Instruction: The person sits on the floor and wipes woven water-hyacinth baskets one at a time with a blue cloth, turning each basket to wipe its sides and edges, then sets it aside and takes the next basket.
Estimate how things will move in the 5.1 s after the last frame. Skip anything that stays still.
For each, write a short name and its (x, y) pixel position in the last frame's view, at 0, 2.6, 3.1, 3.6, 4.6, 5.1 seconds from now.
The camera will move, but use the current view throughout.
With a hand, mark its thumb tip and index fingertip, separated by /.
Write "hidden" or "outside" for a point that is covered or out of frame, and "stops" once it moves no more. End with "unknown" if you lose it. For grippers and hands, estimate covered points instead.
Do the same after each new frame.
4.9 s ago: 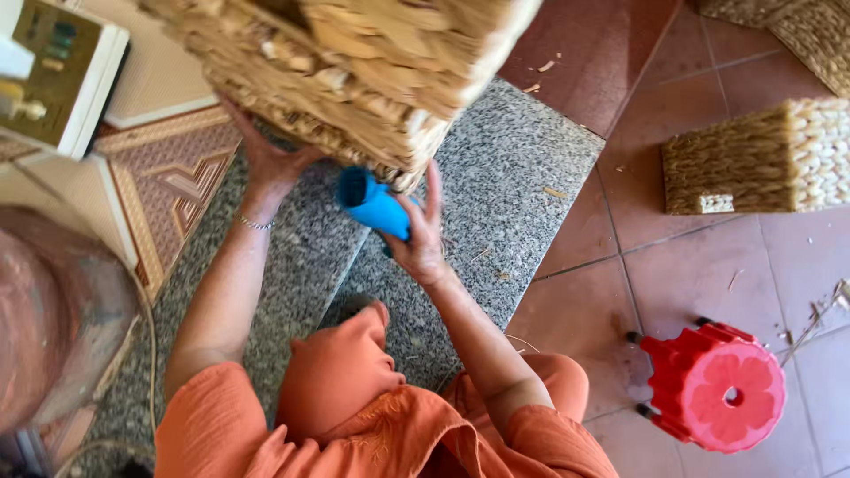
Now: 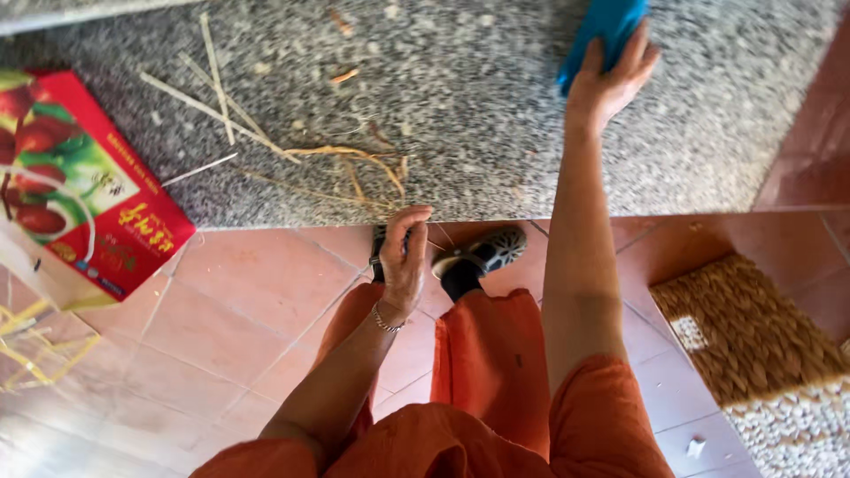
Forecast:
blue cloth: (604, 33) (333, 51) (330, 84) (428, 147) outside (404, 216)
bunch of straight pale straw strips: (206, 100) hidden hidden (162, 295) (232, 291) (115, 69)
curled tan straw strand: (348, 157) (348, 157) (349, 226) (349, 283) stops
right hand: (581, 22)/outside (340, 44)/(285, 14) (327, 90)/(272, 48) (440, 152)/(448, 120) outside (400, 220)/(404, 184)

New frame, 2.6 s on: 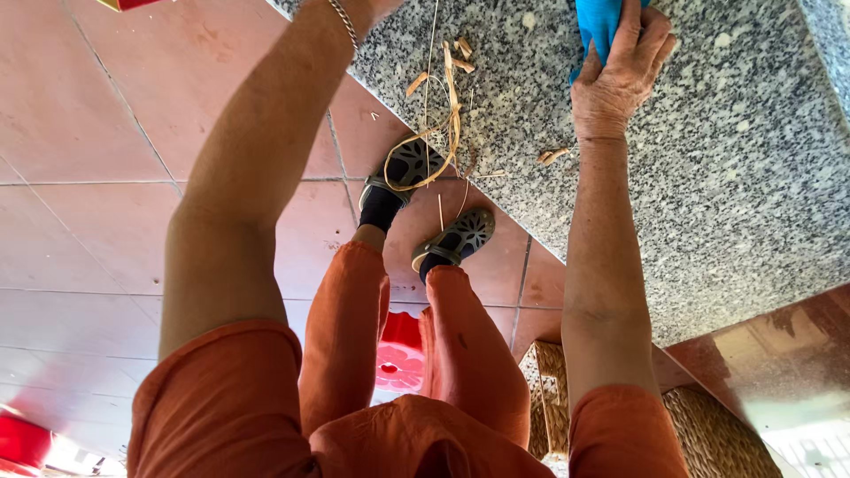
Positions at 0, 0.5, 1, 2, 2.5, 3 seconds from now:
blue cloth: (602, 27) (570, 52) (566, 179) outside (517, 228) (487, 349)
bunch of straight pale straw strips: hidden hidden (231, 119) (348, 198) outside outside
curled tan straw strand: (449, 117) (387, 162) (335, 200) stops
right hand: (598, 19)/outside (543, 40)/outside (572, 193)/(607, 180) outside (515, 231)/(538, 200) (487, 346)/(512, 333)

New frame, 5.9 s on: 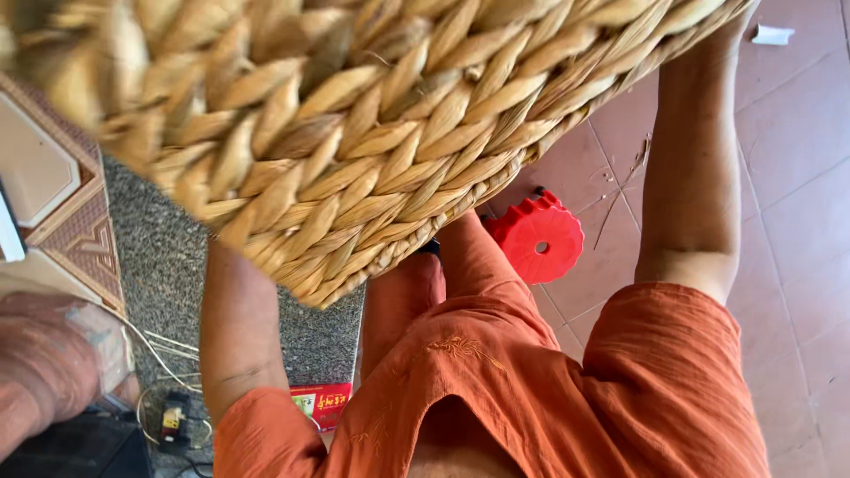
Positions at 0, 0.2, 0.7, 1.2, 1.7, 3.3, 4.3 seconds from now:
blue cloth: hidden hidden outside outside outside hidden (529, 155)
woven water-hyacinth basket: (385, 126) (448, 91) (388, 56) (348, 61) (332, 57) (362, 115) (362, 115)
woven water-hyacinth basket: (131, 36) (131, 36) (131, 36) (131, 36) (131, 36) (171, 42) (182, 68)
left hand: (183, 104)/(229, 92) (265, 59)/(299, 64) (281, 141)/(306, 146) (282, 150)/(304, 154) (250, 189)/(268, 195) (160, 112)/(106, 99) (192, 264)/(188, 241)

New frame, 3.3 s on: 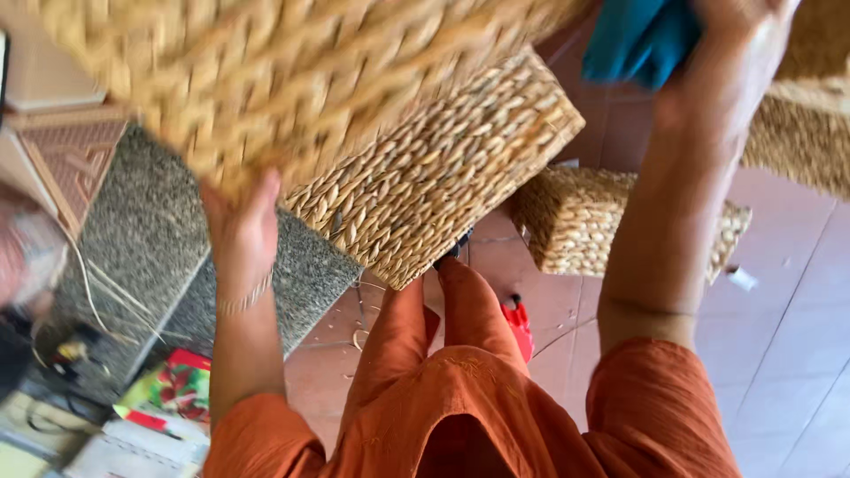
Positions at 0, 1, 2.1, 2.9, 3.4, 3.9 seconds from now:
blue cloth: hidden (537, 315) (523, 477) (628, 323) (688, 234) (680, 208)
woven basket with white tag: (598, 223) (598, 223) (598, 223) (575, 262) (639, 258) (621, 246)
woven water-hyacinth basket: (299, 73) (309, 110) (293, 164) stops
left hand: (270, 182)/(221, 134) (221, 321)/(216, 268) (322, 476)/(321, 476) (502, 228)/(484, 207) (511, 215)/(505, 200) (532, 212)/(530, 196)

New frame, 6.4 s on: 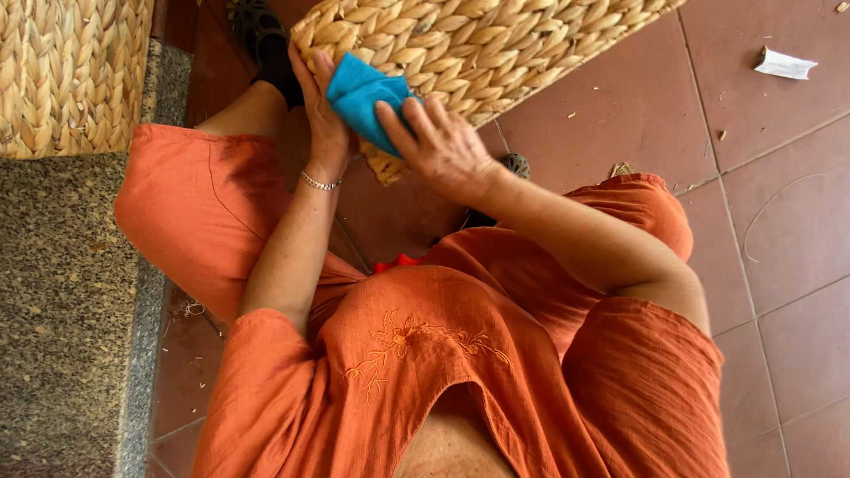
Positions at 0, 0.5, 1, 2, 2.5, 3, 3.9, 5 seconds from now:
blue cloth: (368, 101) (563, 67) (757, 33) (474, 66) (461, 46) outside outside (414, 133)
woven basket with white tag: (485, 53) (525, 96) (518, 98) (499, 107) (508, 88) (504, 70) (510, 17) (505, 18)
left hand: (313, 43)/(293, 14) (360, 137)/(340, 104) (367, 120)/(359, 77) (391, 140)/(366, 99) (402, 151)/(363, 100) (420, 147)/(384, 106) (421, 131)/(378, 92) (370, 95)/(411, 110)

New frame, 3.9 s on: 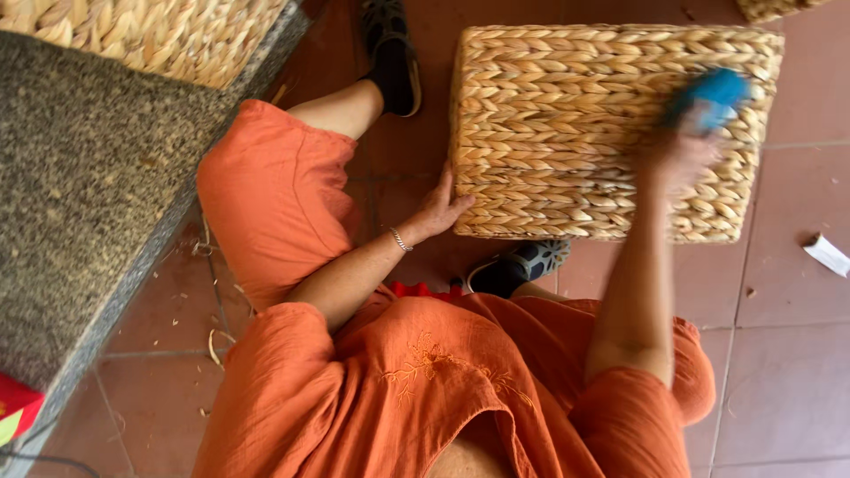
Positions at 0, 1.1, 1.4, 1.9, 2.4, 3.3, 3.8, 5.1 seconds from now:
blue cloth: (707, 101) (478, 192) (749, 179) (480, 128) (712, 99) (734, 222) (704, 226) (796, 187)
woven basket with white tag: (608, 133) (601, 128) (610, 126) (621, 125) (611, 152) (565, 151) (561, 140) (594, 169)
left hand: (484, 191)/(460, 139) (452, 140)/(480, 163) (480, 151)/(482, 146) (463, 154)/(494, 165) (465, 178)/(479, 178) (440, 30)/(421, 20) (434, 38)/(421, 27) (467, 245)/(444, 166)
right hand: (671, 123)/(728, 71) (507, 231)/(479, 200) (720, 182)/(778, 157) (505, 155)/(486, 131) (665, 130)/(720, 98) (713, 230)/(767, 216) (705, 228)/(730, 215) (735, 223)/(809, 187)

